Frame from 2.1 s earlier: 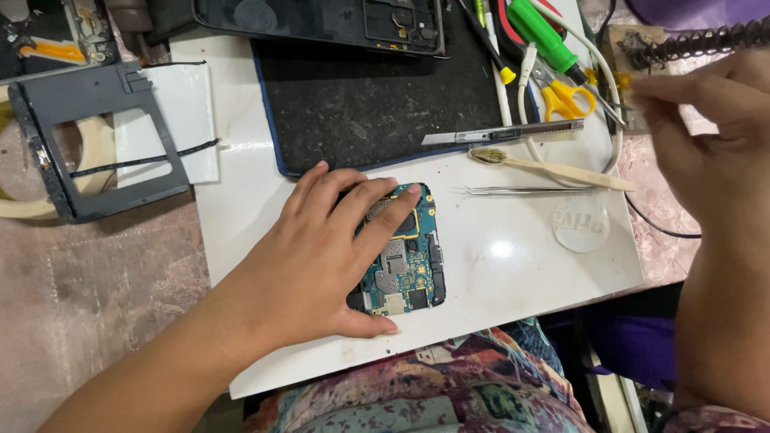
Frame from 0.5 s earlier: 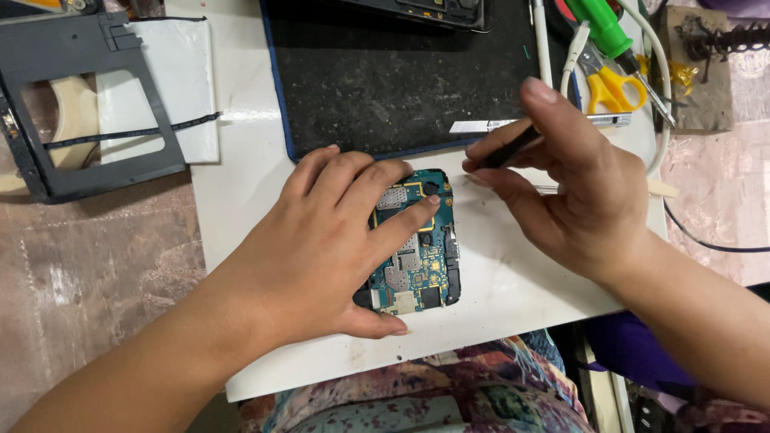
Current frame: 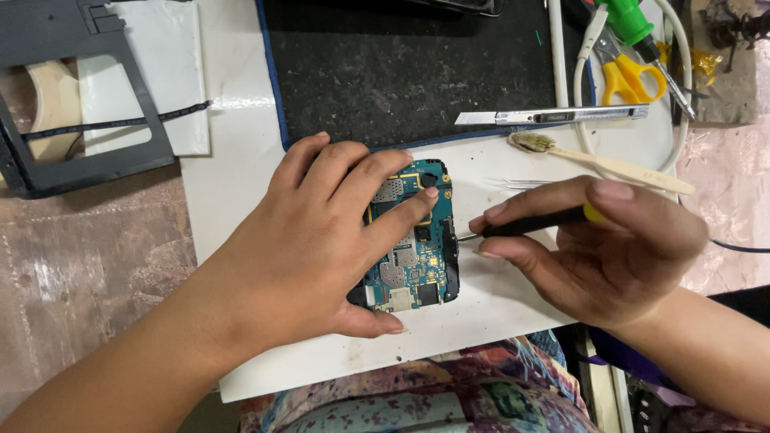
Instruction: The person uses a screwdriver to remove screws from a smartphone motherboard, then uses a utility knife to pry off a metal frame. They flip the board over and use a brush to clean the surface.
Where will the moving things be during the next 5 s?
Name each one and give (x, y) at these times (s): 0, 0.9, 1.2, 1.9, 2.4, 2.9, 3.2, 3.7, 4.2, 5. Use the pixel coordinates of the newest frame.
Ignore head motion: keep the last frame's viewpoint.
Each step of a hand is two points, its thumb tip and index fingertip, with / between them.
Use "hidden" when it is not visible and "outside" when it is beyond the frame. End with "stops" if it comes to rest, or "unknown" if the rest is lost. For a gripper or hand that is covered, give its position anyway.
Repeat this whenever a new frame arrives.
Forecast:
black precision screwdriver with yellow cap: (535, 224) (507, 251) (505, 249) (493, 247) (504, 246) (510, 242) (515, 244) (518, 252) (523, 238) (514, 254)
right hand: (520, 245)/(567, 182) (496, 266)/(539, 250) (511, 268)/(561, 254) (502, 273)/(538, 252) (540, 254)/(530, 234) (541, 249)/(548, 237) (537, 247)/(531, 240) (532, 252)/(526, 263) (521, 256)/(545, 234) (536, 264)/(529, 261)

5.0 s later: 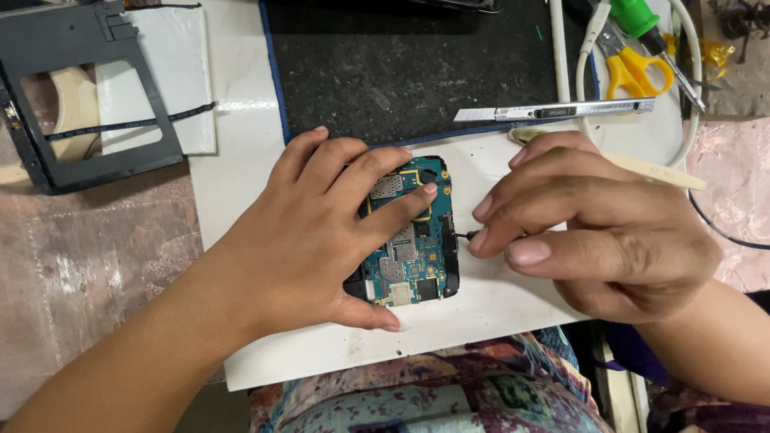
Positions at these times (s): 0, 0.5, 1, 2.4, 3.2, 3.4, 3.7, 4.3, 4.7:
black precision screwdriver with yellow cap: (499, 241) (497, 243) (485, 258) (502, 230) (498, 242) (497, 243) (501, 243) (501, 246) (501, 250)
smartphone motherboard in black frame: (396, 232) (391, 235) (377, 239) stops
left hand: (389, 338)/(423, 198) (418, 280)/(435, 225) (439, 243)/(435, 231) (392, 124)/(392, 115) (408, 313)/(439, 198) (406, 308)/(437, 202) (406, 305)/(436, 196) stops
right hand: (524, 252)/(516, 248) (515, 253)/(508, 237) (489, 259)/(487, 241) (497, 242)/(509, 195) (500, 250)/(526, 218) (501, 251)/(528, 220) (504, 252)/(525, 221) (499, 257)/(527, 237) (499, 260)/(533, 243)

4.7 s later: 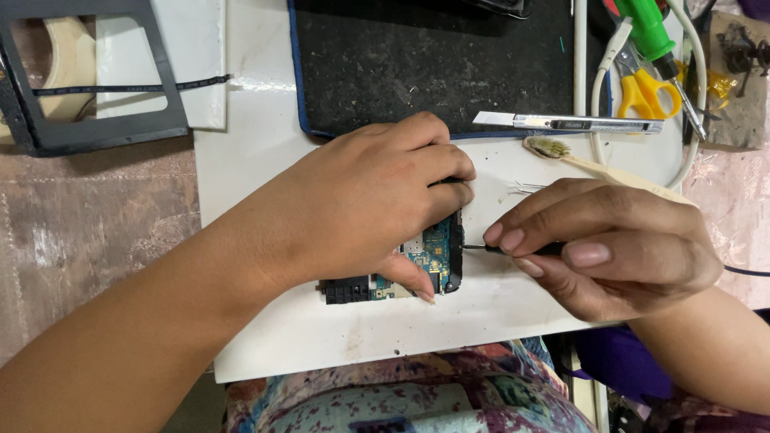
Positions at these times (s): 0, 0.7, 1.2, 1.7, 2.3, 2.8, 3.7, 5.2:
black precision screwdriver with yellow cap: (535, 249) (526, 277) (515, 309) (530, 264) (537, 264) (525, 262) (528, 264) (627, 207)
left hand: (421, 300)/(459, 189) (417, 299)/(454, 193) (419, 298)/(454, 194) (470, 279)/(507, 230) (486, 267)/(494, 256) (496, 286)/(526, 243) (451, 243)/(462, 238) (405, 70)/(404, 63)
right hand: (526, 260)/(578, 243) (543, 323)/(559, 284) (504, 359)/(513, 367) (531, 319)/(562, 299) (537, 301)/(544, 288) (519, 316)/(543, 307) (539, 309)/(550, 300) (607, 223)/(741, 182)

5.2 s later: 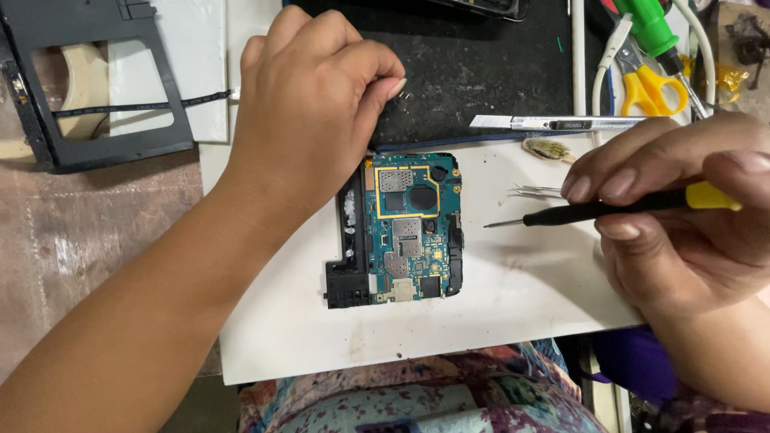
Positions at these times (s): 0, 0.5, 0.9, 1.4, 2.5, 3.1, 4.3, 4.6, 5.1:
black precision screwdriver with yellow cap: (614, 208) (552, 239) (505, 285) (500, 294) (496, 351) (489, 357) (497, 342) (499, 322) (497, 334)
left hand: (396, 83)/(395, 76) (439, 252)/(464, 232) (434, 247)/(460, 230) (434, 243)/(457, 228) (441, 246)/(457, 230) (432, 247)/(456, 232) (438, 264)/(451, 247) (430, 303)/(441, 284) (437, 304)/(442, 289)
right hand: (599, 224)/(718, 181) (576, 247)/(600, 212) (550, 296)/(555, 294) (524, 334)/(529, 317) (474, 374)/(478, 407) outside (508, 407)/(496, 395) (506, 396)/(515, 393) (495, 412)/(506, 414)

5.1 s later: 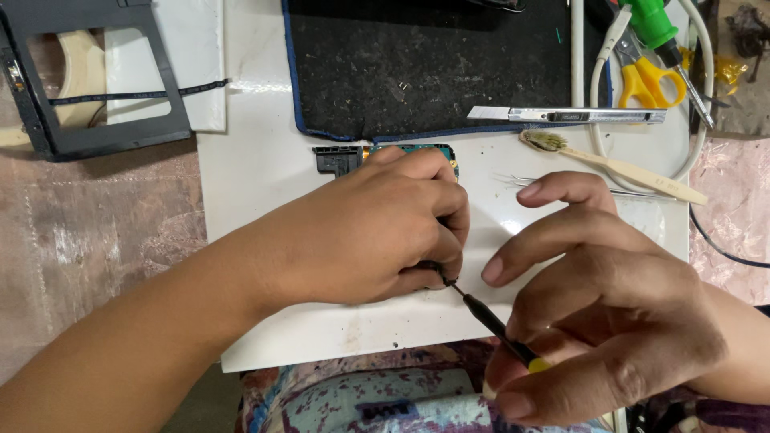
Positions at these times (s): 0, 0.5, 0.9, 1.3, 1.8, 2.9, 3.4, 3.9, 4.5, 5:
black precision screwdriver with yellow cap: (497, 328) (499, 338) (485, 333) (623, 292) (644, 213) (629, 194) (576, 177) (489, 226) (470, 246) (501, 290)
left hand: (438, 298)/(443, 283) (446, 301)/(441, 289) (453, 306)/(445, 286) (458, 273)/(449, 254) (379, 69)/(387, 59) (374, 117)/(423, 89) (412, 262)/(438, 179) (399, 291)/(434, 178) (403, 287)/(423, 178) (407, 287)/(444, 173)
right hand: (494, 406)/(505, 408) (491, 417)/(505, 426) (495, 413)/(487, 410) (611, 313)/(659, 269) (612, 226)/(740, 142) (601, 211)/(674, 143) (544, 191)/(533, 170) (496, 235)/(463, 227) (503, 232)/(446, 242) (488, 288)/(467, 281)

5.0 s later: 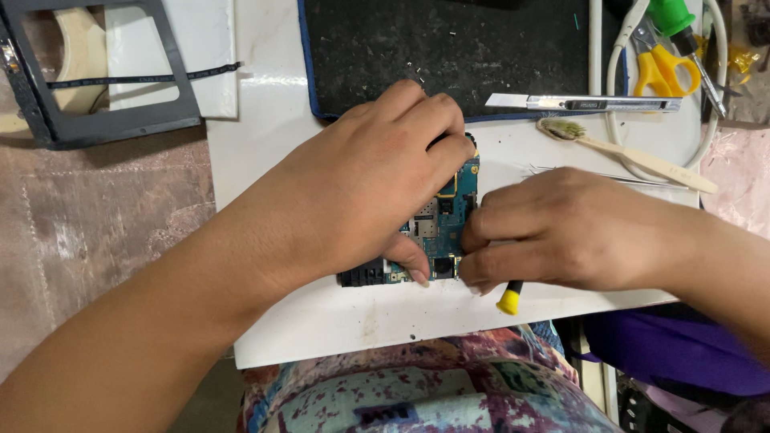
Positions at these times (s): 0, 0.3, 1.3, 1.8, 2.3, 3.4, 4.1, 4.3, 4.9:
black precision screwdriver with yellow cap: (516, 284) (494, 291) (664, 176) (595, 231) (642, 179) (583, 156) (566, 144) (564, 151) (582, 168)
left hand: (419, 280)/(461, 162) (419, 282)/(465, 159) (432, 306)/(476, 140) (438, 306)/(467, 120) (452, 305)/(481, 130) (448, 318)/(478, 125) (448, 324)/(479, 132) (449, 323)/(481, 131) (447, 323)/(471, 130)
right hand: (502, 282)/(481, 274) (500, 289)/(462, 270) (689, 183)/(652, 187) (613, 250)/(595, 226) (631, 182)/(629, 141) (518, 186)/(532, 164) (500, 203)/(517, 179) (505, 210)/(520, 184) (511, 201)/(527, 181)

